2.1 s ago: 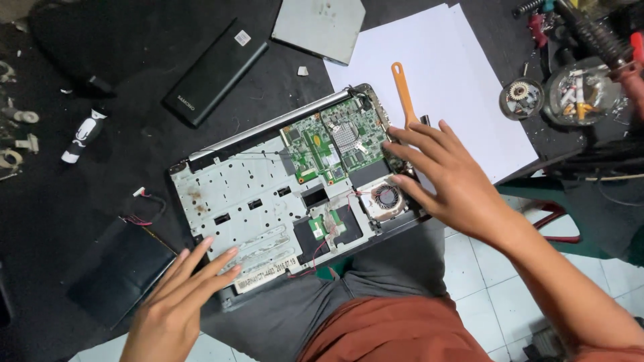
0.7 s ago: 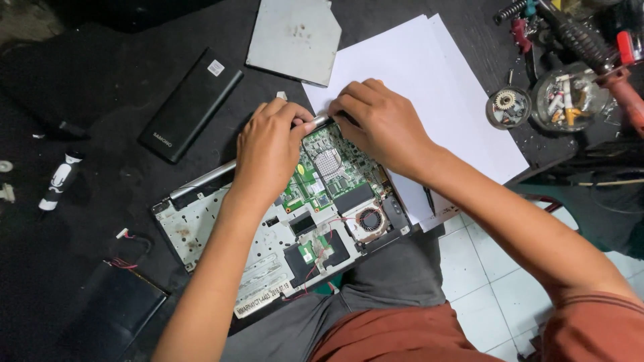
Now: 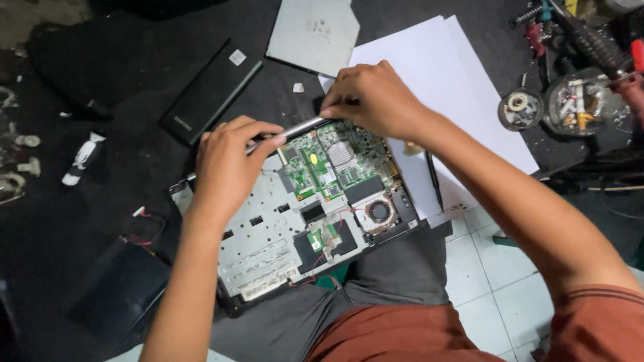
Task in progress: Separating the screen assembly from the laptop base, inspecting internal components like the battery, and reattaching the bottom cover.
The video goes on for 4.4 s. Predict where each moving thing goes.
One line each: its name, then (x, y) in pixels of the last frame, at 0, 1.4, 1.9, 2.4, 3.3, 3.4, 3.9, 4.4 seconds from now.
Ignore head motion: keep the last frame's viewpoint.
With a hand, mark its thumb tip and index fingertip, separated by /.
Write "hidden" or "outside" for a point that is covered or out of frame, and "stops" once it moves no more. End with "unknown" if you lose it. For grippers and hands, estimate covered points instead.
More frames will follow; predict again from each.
left hand: (282, 140)/(283, 133) (186, 178)/(194, 173) (178, 179)/(175, 179) (185, 194)/(187, 192) (201, 165)/(200, 162) (201, 165)/(201, 163) (202, 168)/(205, 167) (332, 185)/(334, 165)
right hand: (324, 116)/(325, 113) (323, 116)/(325, 115) (323, 114)/(327, 114) (246, 154)/(244, 148) (223, 158)/(228, 152) (244, 148)/(251, 141) (321, 111)/(321, 100) (436, 209)/(429, 207)

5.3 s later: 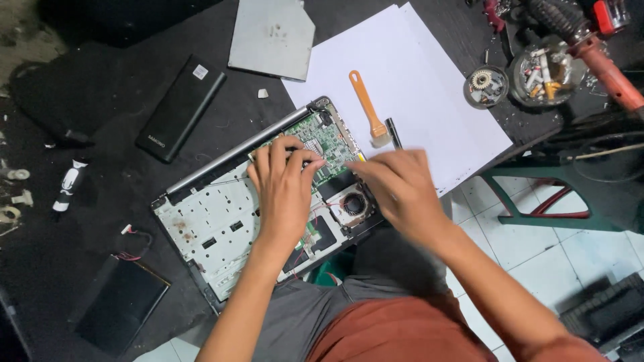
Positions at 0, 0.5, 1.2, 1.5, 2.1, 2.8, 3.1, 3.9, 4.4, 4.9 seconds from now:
left hand: (320, 163)/(313, 165) (318, 165)/(312, 165) (316, 170)/(301, 150) (312, 162)/(302, 148) (315, 164)/(301, 148) (279, 151)/(275, 138) (194, 132)/(197, 122) (124, 11)/outside (157, 182)/(150, 162) (118, 316)/(57, 301)
right hand: (361, 172)/(351, 164) (339, 154)/(329, 158) (348, 161)/(329, 165) (351, 162)/(327, 162) (345, 157)/(325, 154) (399, 243)/(392, 237) (400, 242)/(391, 236) (428, 247)/(419, 242) (427, 243)/(419, 239) (417, 235)/(412, 232)

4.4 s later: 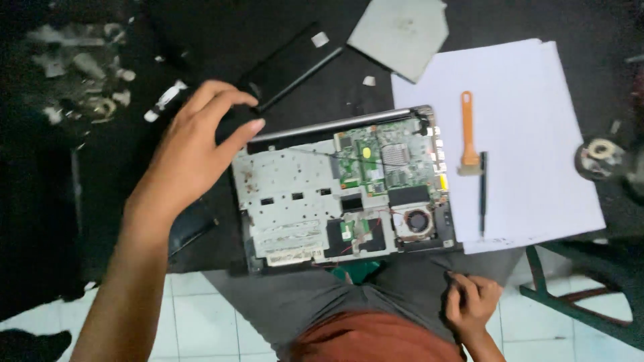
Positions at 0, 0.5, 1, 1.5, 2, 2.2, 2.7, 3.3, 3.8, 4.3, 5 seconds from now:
flat black battery with wires: (186, 226) (186, 226) (167, 235) (297, 223) stops
left hand: (257, 126)/(255, 105) (165, 231)/(121, 197) (137, 237)/(118, 235) (282, 211)/(285, 208) (286, 205)/(294, 198) (287, 206)/(293, 193) (294, 212)/(289, 194) (315, 227)/(300, 182) (327, 231)/(310, 184) (326, 230)/(311, 183) (341, 188)/(340, 181)
right hand: (458, 282)/(452, 275) (449, 270)/(446, 265) (434, 269)/(428, 263) (439, 270)/(433, 264) (459, 279)/(453, 275) (458, 280)/(450, 275) (460, 240)/(454, 237) (351, 199)/(368, 201) (352, 190)/(358, 193) (352, 187)/(359, 189) (363, 183)/(357, 181)

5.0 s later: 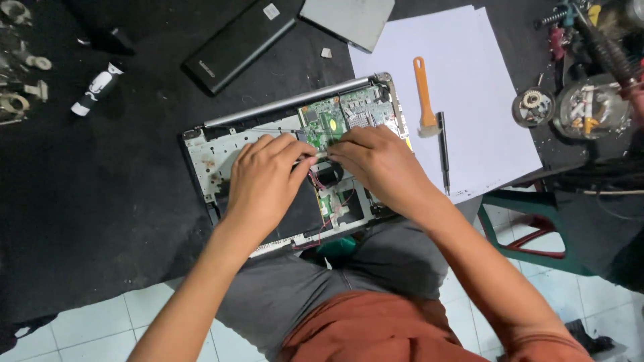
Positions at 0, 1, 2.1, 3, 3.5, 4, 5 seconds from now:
left hand: (313, 164)/(312, 157) (308, 163)/(309, 160) (311, 205)/(287, 164) (302, 199)/(306, 181) (305, 198)/(308, 182) (334, 177)/(336, 145) (155, 323)/(154, 320)
right hand: (335, 153)/(329, 152) (338, 153)/(334, 157) (410, 307)/(400, 288) (455, 320)/(446, 319) (531, 357)/(536, 359) unknown

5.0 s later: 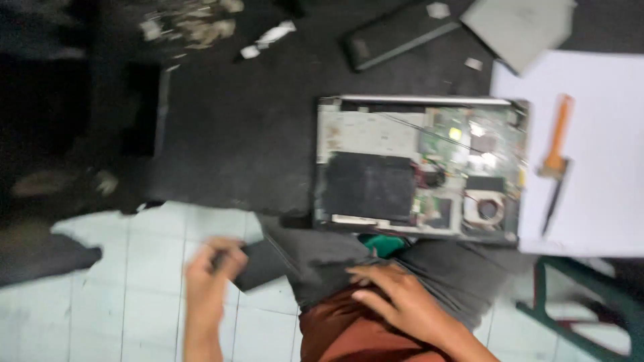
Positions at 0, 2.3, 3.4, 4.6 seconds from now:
laptop with exposed internals: (421, 171) (421, 171) (421, 171) (397, 183)
dark gray laptop bottom cover: hidden (566, 8) (407, 170) (390, 180)
black wallet: (256, 264) (134, 139) stops
left hand: (239, 253)/(239, 250) (379, 187)/(388, 175) (314, 237)/(304, 222) (288, 242)/(293, 255)
right hand: (357, 295)/(347, 273) outside (413, 120)/(406, 101) (503, 254)/(500, 254)

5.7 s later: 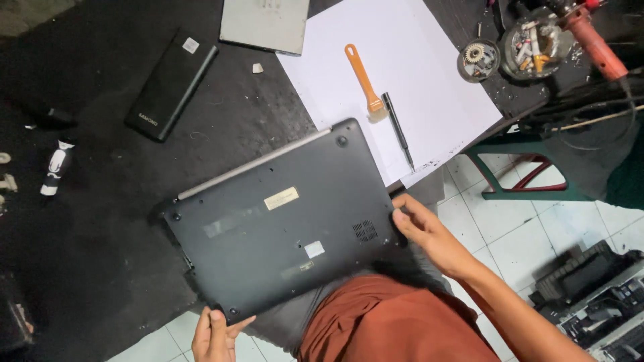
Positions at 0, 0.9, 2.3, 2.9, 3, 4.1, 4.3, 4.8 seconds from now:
laptop with exposed internals: (287, 221) (276, 214) (294, 212) (268, 179) (269, 179) (277, 175) stops
dark gray laptop bottom cover: (287, 221) (275, 214) (293, 212) (267, 179) (269, 179) (277, 175) stops
left hand: (214, 310)/(230, 309) (218, 306)/(218, 290) (199, 294)/(199, 287) (168, 266)/(180, 250) (166, 257)/(182, 238) (171, 248)/(188, 245) (172, 249)/(184, 243) (161, 261)/(154, 234)
right hand: (394, 213)/(388, 215) (362, 171)/(382, 185) (382, 107)/(366, 125) (374, 164)/(366, 146) (374, 156)/(383, 133) (311, 223)/(333, 247) (308, 227)/(332, 262) (305, 249)/(302, 267)

